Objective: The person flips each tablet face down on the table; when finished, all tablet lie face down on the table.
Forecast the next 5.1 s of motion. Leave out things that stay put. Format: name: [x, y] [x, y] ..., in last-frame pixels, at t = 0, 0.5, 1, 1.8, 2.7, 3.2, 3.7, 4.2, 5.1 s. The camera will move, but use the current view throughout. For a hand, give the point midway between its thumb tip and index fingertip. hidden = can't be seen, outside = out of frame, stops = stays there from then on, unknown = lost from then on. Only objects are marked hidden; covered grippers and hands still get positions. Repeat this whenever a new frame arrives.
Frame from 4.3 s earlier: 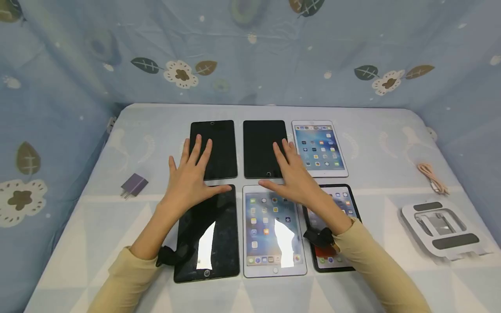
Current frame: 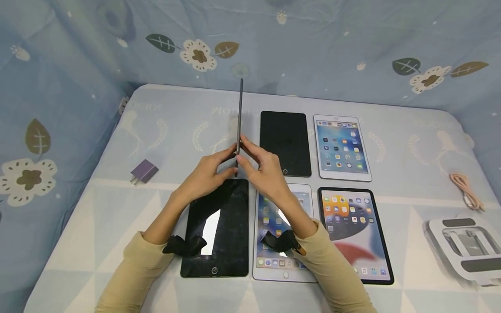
small black tablet with gray back: [239, 127] [227, 128] [221, 130] [224, 136] [227, 142] stops
small black tablet with gray back: [285, 143] [285, 143] [285, 143] [285, 143] [285, 143] [285, 143] [285, 143] [285, 144] [304, 133]
left hand: [234, 155] [215, 147] [202, 147] [198, 154] [217, 161] [258, 162] [264, 163] [264, 164] [287, 166]
right hand: [237, 145] [227, 161] [230, 164] [238, 168] [243, 168] [283, 161] [302, 164] [303, 165] [323, 146]

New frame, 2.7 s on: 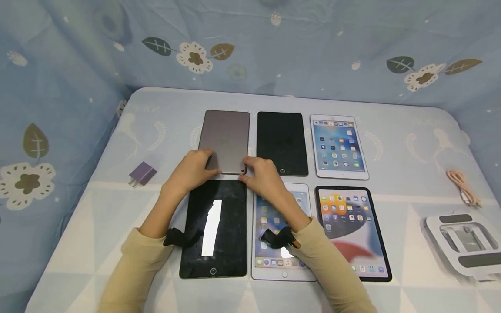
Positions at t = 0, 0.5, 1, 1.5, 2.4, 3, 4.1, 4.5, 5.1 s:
small black tablet with gray back: [282, 143] [282, 143] [282, 143] [282, 144] [300, 133] [306, 131] [294, 128] [287, 127] [275, 132]
left hand: [215, 162] [255, 163] [261, 163] [261, 164] [284, 166] [292, 166] [295, 144] [285, 138] [259, 144]
right hand: [240, 169] [280, 161] [299, 163] [300, 165] [319, 145] [321, 143] [298, 150] [287, 153] [279, 162]

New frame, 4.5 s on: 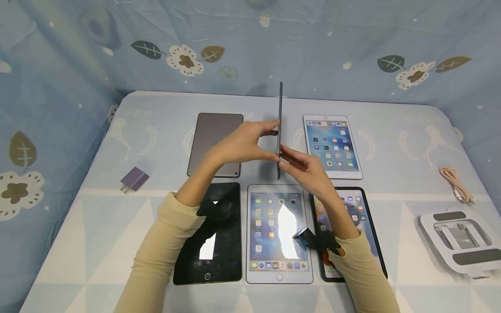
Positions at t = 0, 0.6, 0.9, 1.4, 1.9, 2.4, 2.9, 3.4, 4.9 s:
small black tablet with gray back: [279, 129] [267, 133] [269, 135] [272, 143] stops
left hand: [277, 139] [252, 146] [250, 151] [250, 161] [249, 169] [271, 166] [307, 173] [312, 173] [317, 169]
right hand: [280, 155] [273, 163] [277, 164] [280, 168] [281, 169] [296, 160] [334, 160] [352, 163] [361, 153]

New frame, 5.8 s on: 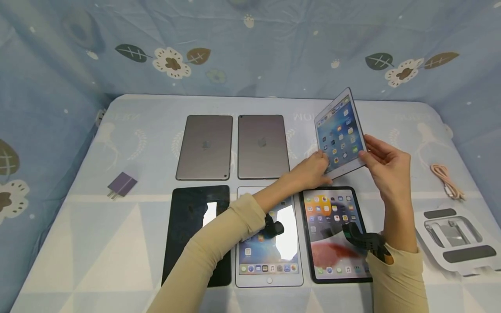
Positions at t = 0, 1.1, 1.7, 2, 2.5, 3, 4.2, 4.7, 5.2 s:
small white tablet with gold back: [341, 135] [326, 132] [315, 133] [313, 135] [316, 139] [321, 145] [321, 150] stops
left hand: [328, 170] [335, 143] [317, 147] [311, 150] [305, 153] [305, 171] [263, 179] [188, 203] [178, 213]
right hand: [362, 144] [333, 156] [323, 166] [321, 166] [321, 166] [329, 169] [297, 167] [240, 185] [222, 199]

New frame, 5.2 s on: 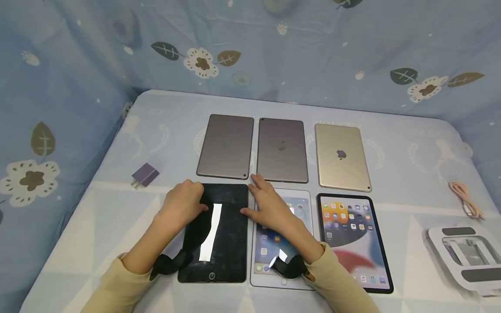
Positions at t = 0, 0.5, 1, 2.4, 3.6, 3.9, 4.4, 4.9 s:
black tablet with gray back: [215, 230] [215, 231] [218, 228] [246, 226] [235, 227] [227, 226] [216, 225] [218, 228]
left hand: [200, 207] [203, 210] [206, 216] [240, 205] [229, 195] [214, 191] [198, 194] [198, 195]
right hand: [242, 197] [242, 201] [240, 191] [250, 182] [236, 197] [237, 200] [239, 208] [239, 214]

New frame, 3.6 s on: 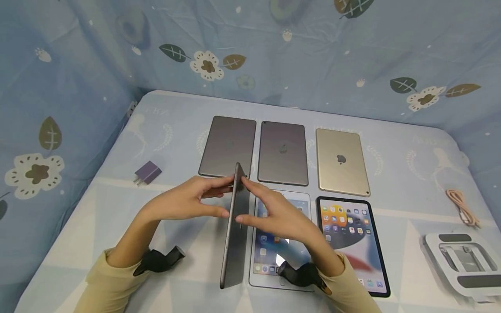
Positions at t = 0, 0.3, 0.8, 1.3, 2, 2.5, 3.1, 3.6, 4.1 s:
black tablet with gray back: [236, 225] [228, 224] [217, 224] [218, 227] stops
white tablet with gold back: [282, 237] [282, 237] [282, 237] [282, 237] [282, 237] [282, 237] [285, 237] [288, 237] [300, 237]
left hand: [232, 193] [217, 189] [201, 192] [200, 194] [253, 204] [259, 200] [259, 209] [268, 217] [282, 218]
right hand: [238, 196] [238, 200] [240, 208] [240, 214] [282, 202] [304, 207] [304, 201] [308, 196] [314, 190]

